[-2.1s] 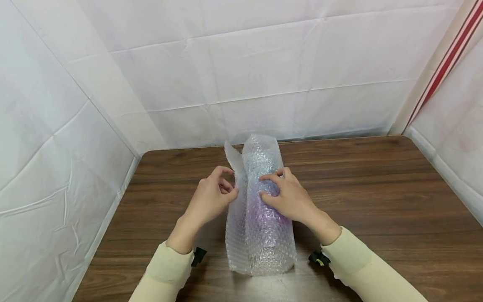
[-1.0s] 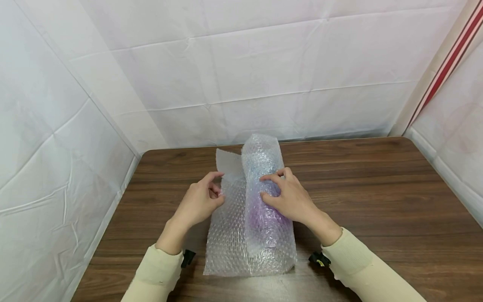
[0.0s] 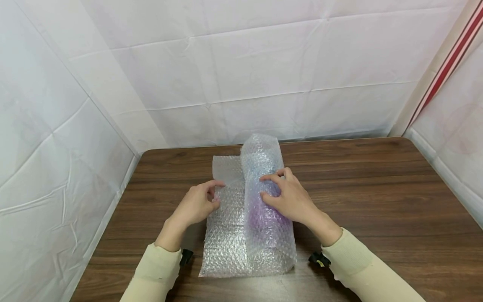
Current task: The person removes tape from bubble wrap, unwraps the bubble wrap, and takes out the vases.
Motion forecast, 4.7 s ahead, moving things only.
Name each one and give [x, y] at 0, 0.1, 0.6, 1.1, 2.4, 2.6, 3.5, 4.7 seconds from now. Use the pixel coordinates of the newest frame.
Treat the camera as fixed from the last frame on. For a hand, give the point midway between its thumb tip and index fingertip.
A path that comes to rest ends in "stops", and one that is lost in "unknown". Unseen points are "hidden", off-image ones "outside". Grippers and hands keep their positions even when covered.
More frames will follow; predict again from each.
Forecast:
left hand: [225, 192] [225, 193] [225, 196] [225, 198] [225, 201] stops

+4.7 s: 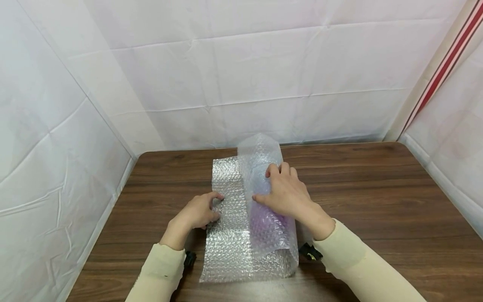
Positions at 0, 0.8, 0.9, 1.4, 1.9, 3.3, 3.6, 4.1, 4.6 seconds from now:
clear bubble wrap sheet: [251, 215] [251, 213] [252, 213] [254, 213] [257, 213] [263, 214] [265, 214] [267, 214] [269, 214]
right hand: [262, 186] [269, 182] [270, 182] [278, 179] [285, 178] [297, 178] [300, 178] stops

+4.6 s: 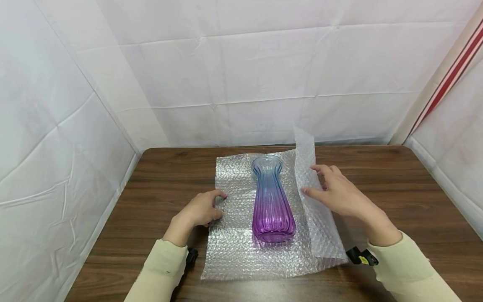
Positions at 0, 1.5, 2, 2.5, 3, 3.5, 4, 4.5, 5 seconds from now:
right hand: [306, 176] [315, 180] [318, 181] [320, 176] [320, 176] [321, 177] [324, 178] [328, 179] [331, 181]

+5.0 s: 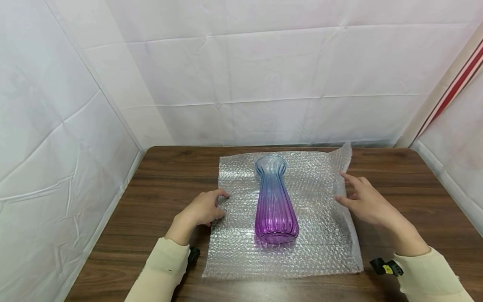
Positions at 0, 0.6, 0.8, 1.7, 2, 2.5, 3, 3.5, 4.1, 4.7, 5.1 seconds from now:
clear bubble wrap sheet: [284, 213] [285, 213] [286, 213] [288, 214] [289, 213] [289, 213] [290, 213] [291, 213] stops
right hand: [336, 183] [340, 185] [341, 186] [345, 189] [347, 190] [351, 193] [353, 195] [356, 197] [359, 196] [361, 199] [361, 200]

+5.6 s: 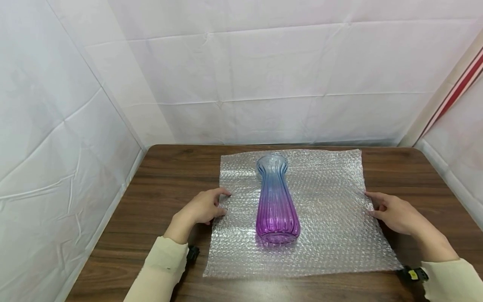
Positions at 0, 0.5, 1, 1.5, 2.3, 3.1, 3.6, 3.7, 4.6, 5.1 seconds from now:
left hand: [232, 201] [229, 198] [225, 190] [229, 186] [235, 184] [243, 187] [247, 186] [247, 186] [255, 185] [259, 186]
right hand: [365, 200] [368, 199] [362, 191] [359, 189] [352, 187] [333, 188] [323, 188] [321, 188] [306, 188] [299, 188]

